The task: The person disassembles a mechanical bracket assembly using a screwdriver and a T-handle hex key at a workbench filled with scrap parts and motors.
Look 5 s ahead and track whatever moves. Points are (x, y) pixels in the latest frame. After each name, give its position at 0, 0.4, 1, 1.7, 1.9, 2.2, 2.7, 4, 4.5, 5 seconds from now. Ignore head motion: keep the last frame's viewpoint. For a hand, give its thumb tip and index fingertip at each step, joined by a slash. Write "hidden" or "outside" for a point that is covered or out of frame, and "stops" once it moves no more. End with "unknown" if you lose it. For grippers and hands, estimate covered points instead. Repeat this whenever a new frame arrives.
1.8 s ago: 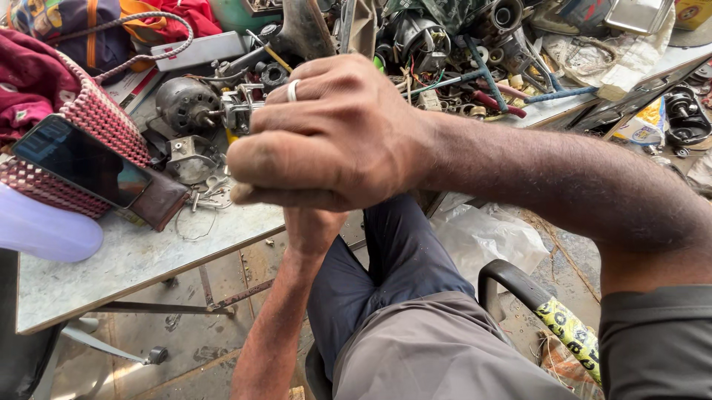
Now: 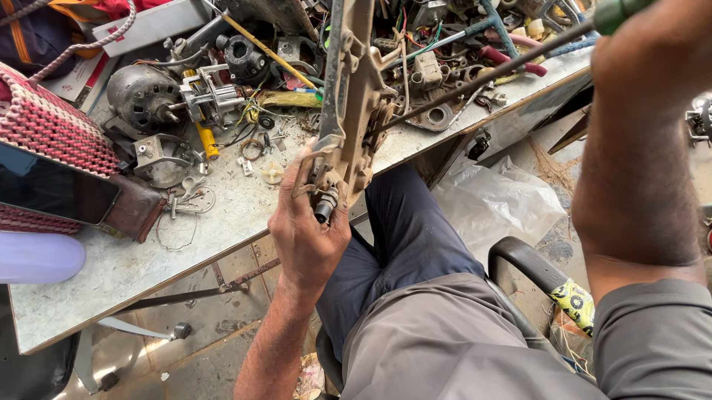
dusty black metal bracket assembly with lever: (354, 89) (353, 97) (354, 96) (354, 98) (357, 98) (364, 58) (353, 55) (360, 49) (360, 53) (339, 26)
long screwdriver with dark green handle: hidden hidden (495, 74) (525, 172) (494, 167) (320, 289) (449, 325) (498, 265) (493, 274) (487, 273)
left hand: (339, 185)/(303, 152) (343, 188)/(306, 151) (346, 185)/(310, 150) (347, 184)/(311, 150) (347, 185)/(311, 148) (348, 184)/(314, 148) (345, 186)/(310, 152) (284, 63)/(301, 43) (371, 4)/(367, 18) (344, 5)/outside

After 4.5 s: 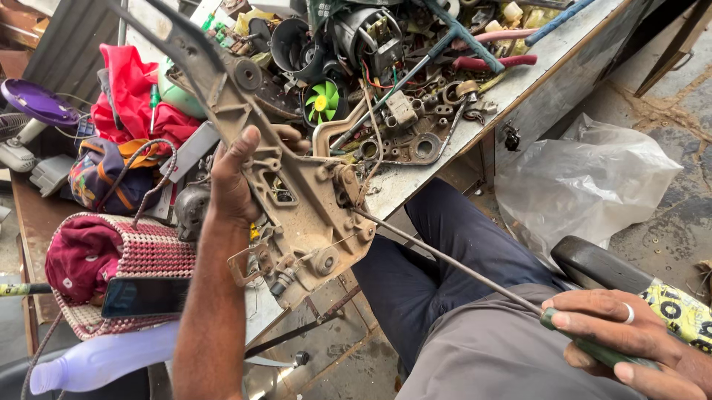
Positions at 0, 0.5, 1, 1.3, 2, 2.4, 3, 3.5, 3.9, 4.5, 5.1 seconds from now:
dusty black metal bracket assembly with lever: (273, 161) (224, 176) (203, 213) (213, 202) (254, 130) (238, 145) (231, 145) (210, 156) (202, 148) (197, 157) (191, 161)
long screwdriver with dark green handle: (506, 293) (506, 289) (472, 241) (463, 247) (428, 255) (425, 247) (400, 247) (378, 242) (394, 242) (394, 238) (384, 234)
left hand: (254, 131)/(273, 125) (213, 169)/(225, 135) (229, 214)/(208, 175) (257, 212)/(232, 170) (304, 149)/(278, 116) (280, 162)/(243, 105) (274, 155)/(227, 116) (250, 160)/(214, 116) (238, 157)/(209, 107) (229, 165)/(210, 125) (224, 169)/(208, 129)
right hand: (601, 357)/(569, 323) (581, 352)/(580, 306) (548, 287)/(559, 275) (535, 277)/(503, 259) (491, 325)/(469, 284) (495, 320)/(468, 276) (444, 322)/(427, 276) (407, 312)/(403, 319) (441, 315)/(437, 320) (441, 301)/(436, 301) (433, 306)/(427, 301)

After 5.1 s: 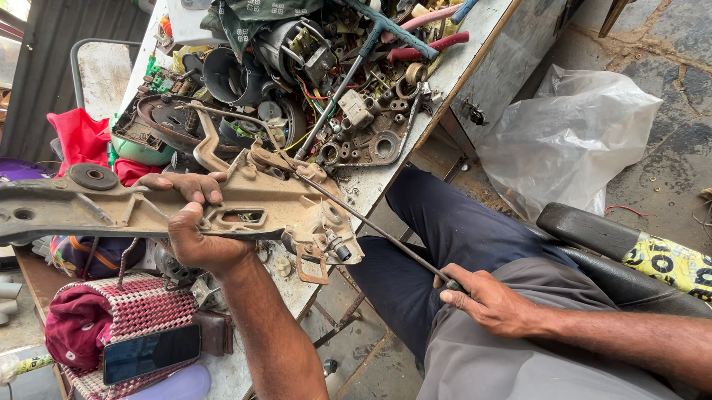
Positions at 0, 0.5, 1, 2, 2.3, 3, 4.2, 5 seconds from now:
dusty black metal bracket assembly with lever: (156, 211) (161, 211) (153, 196) (154, 199) (153, 206) (151, 201) (149, 213) (157, 214)
long screwdriver with dark green handle: (378, 231) (362, 229) (361, 232) (375, 229) (370, 227) (364, 232) (361, 232) (430, 234)
left hand: (191, 211)/(166, 176) (190, 210)/(170, 180) (177, 188)/(164, 159) (189, 200)/(168, 168) (188, 205)/(167, 175) (173, 195)/(169, 170) (182, 212)/(166, 180) (188, 218)/(164, 185)
right hand: (441, 294)/(437, 289) (420, 292)/(416, 298) (402, 304)/(407, 310) (431, 289)/(443, 293) (424, 295)/(433, 298) (412, 304)/(419, 310) (410, 304)/(420, 311) (448, 279)/(454, 274)

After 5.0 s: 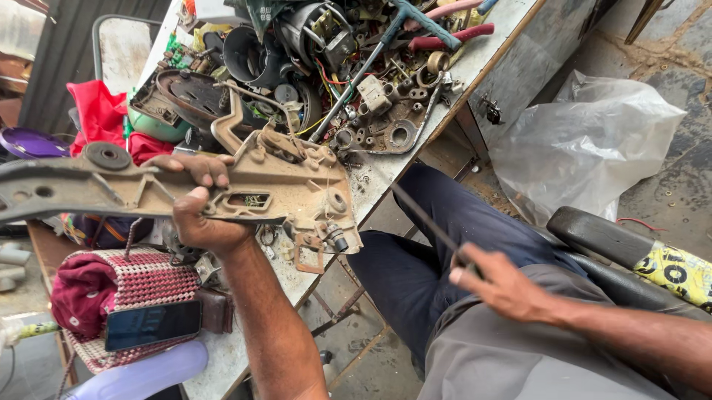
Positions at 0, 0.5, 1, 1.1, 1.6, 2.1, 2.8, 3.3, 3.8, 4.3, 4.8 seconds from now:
dusty black metal bracket assembly with lever: (167, 192) (173, 200) (170, 196) (172, 197) (170, 194) (176, 189) (173, 191) (174, 183) (170, 185) (174, 176) (171, 168)
long screwdriver with dark green handle: (436, 231) (301, 93) (347, 194) (347, 194) (347, 194) (374, 196) hidden hidden hidden hidden hidden
left hand: (198, 198)/(175, 163) (210, 201)/(186, 170) (214, 202)/(188, 169) (212, 202)/(188, 170) (211, 201)/(192, 171) (211, 197)/(190, 165) (218, 196)/(195, 167) (208, 187)/(194, 159) (215, 189)/(196, 161) (216, 183)/(198, 155) (214, 175)/(196, 149)
right hand: (450, 277)/(456, 272) (375, 122)/(366, 101) (298, 162)/(292, 138) (297, 163)/(291, 138) (308, 163)/(299, 134) (417, 226)/(428, 221) unknown

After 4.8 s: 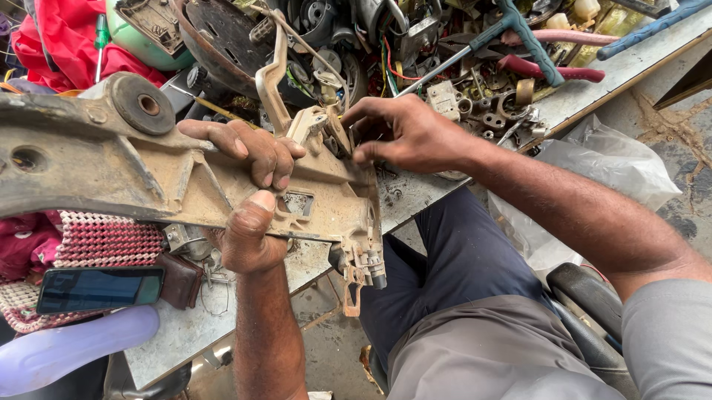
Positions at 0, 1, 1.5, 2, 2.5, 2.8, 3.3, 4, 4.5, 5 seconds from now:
dusty black metal bracket assembly with lever: (198, 174) (192, 182) (202, 180) (197, 187) (195, 207) (190, 206) (191, 208) (192, 208) (195, 215) (197, 235)
left hand: (262, 201)/(237, 151) (256, 206)/(231, 151) (272, 209)/(245, 155) (264, 211)/(233, 157) (252, 227)/(223, 179) (249, 230)/(223, 185) (256, 223)/(228, 185) (256, 224)/(223, 182) (260, 231)/(228, 188) (266, 246)/(238, 211)
right hand: (357, 157)/(343, 125) (352, 163)/(345, 126) (359, 134)/(359, 129) (350, 129)/(351, 133) (349, 125)/(354, 127) (344, 123)/(350, 120) (340, 123)/(343, 115) (349, 91)/(343, 77) (314, 41)/(303, 49) (308, 40)/(297, 40)

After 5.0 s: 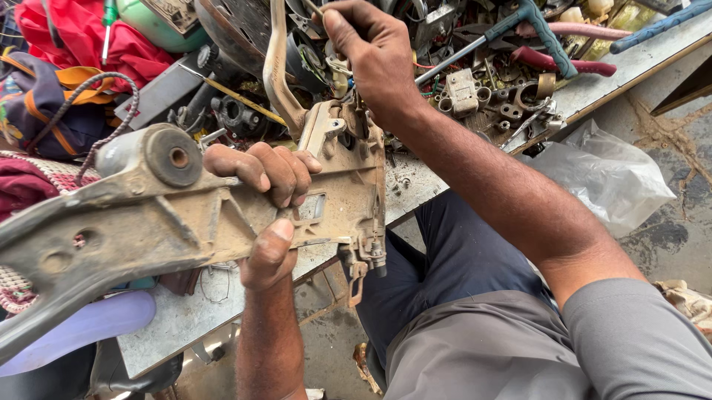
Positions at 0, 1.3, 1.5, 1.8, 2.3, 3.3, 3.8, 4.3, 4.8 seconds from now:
dusty black metal bracket assembly with lever: (217, 211) (438, 119) (434, 131) (437, 131) (441, 124) (489, 76) (480, 97) (449, 113) (454, 116)
left hand: (287, 227)/(259, 189) (339, 146)/(331, 112) (353, 138)/(345, 111) (356, 129)/(354, 112) (365, 124)/(364, 107) (370, 130)/(374, 117) (365, 142)/(358, 108) (354, 137)/(337, 104) (355, 140)/(338, 104)
right hand: (331, 21)/(318, 21) (409, 222)/(398, 179) (393, 220)/(396, 182) (394, 196)/(403, 172) (410, 175)/(424, 162) (491, 106)/(489, 92) (452, 144)/(454, 126) (417, 156)/(421, 141) (428, 165)/(423, 162)

